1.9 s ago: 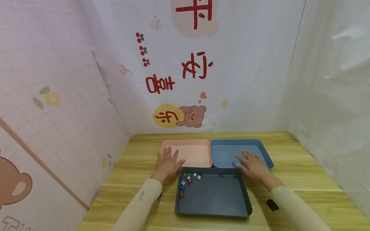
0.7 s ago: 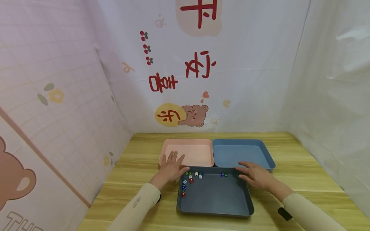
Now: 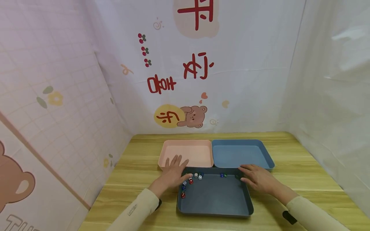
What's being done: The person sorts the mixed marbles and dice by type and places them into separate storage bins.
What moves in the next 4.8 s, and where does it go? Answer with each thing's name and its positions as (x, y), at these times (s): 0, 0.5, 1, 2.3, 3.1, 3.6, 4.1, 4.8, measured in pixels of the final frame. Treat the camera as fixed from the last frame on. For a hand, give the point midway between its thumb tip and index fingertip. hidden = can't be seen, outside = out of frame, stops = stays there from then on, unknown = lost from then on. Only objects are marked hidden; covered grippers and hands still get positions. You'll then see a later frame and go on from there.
left hand: (190, 168) (192, 169) (193, 170) (188, 176) (185, 191) (185, 196) (185, 198) (188, 196)

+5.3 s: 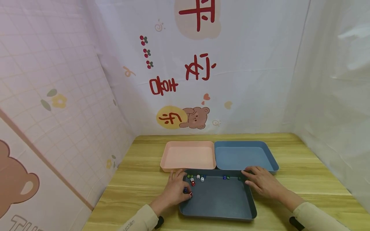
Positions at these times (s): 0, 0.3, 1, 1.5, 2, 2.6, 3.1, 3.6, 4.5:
red die: (191, 194) (190, 185) (188, 161) (191, 155) (196, 160) stops
left hand: (191, 197) (190, 188) (188, 163) (191, 158) (192, 155) (191, 161) (191, 169) (188, 175) (191, 184)

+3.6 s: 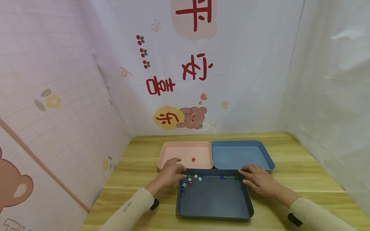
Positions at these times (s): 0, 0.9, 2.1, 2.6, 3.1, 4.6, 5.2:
red die: (190, 184) (190, 184) (191, 184) (191, 182) (189, 168) (187, 155) (188, 156)
left hand: (186, 175) (188, 184) (191, 187) (192, 185) (190, 171) (188, 157) (187, 154)

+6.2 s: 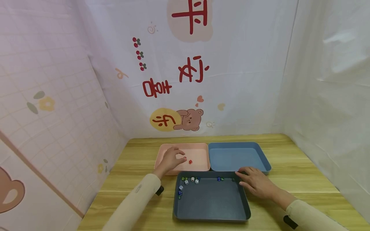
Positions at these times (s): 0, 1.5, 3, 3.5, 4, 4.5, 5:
white die: (187, 182) (187, 182) (186, 182) (187, 181) (186, 171) (180, 160) (178, 156)
left hand: (186, 158) (186, 181) (186, 184) (187, 183) (186, 173) (181, 162) (179, 158)

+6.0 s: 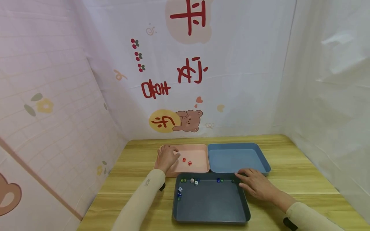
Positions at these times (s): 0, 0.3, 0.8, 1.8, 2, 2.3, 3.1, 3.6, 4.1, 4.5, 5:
dark green glass marble: (233, 181) (233, 181) (233, 181) (233, 181) (233, 181) (233, 181) (233, 181) (232, 181) (231, 178) (225, 164) (226, 157)
left hand: (179, 154) (178, 154) (183, 155) (216, 162) (223, 167) (231, 176) (235, 183) (236, 183) (233, 179) (226, 166) (224, 157)

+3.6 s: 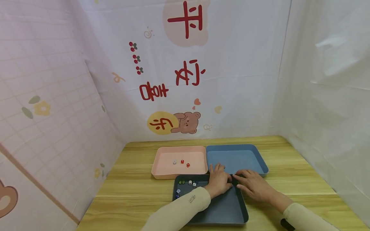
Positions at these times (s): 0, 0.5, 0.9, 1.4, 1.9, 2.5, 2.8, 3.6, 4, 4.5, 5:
dark green glass marble: (230, 182) (228, 178) (222, 165) (223, 157) (210, 157) stops
left hand: (233, 185) (231, 180) (224, 167) (222, 158) (222, 151) (219, 156) (220, 159) (219, 173) (219, 181) (218, 184) (218, 184)

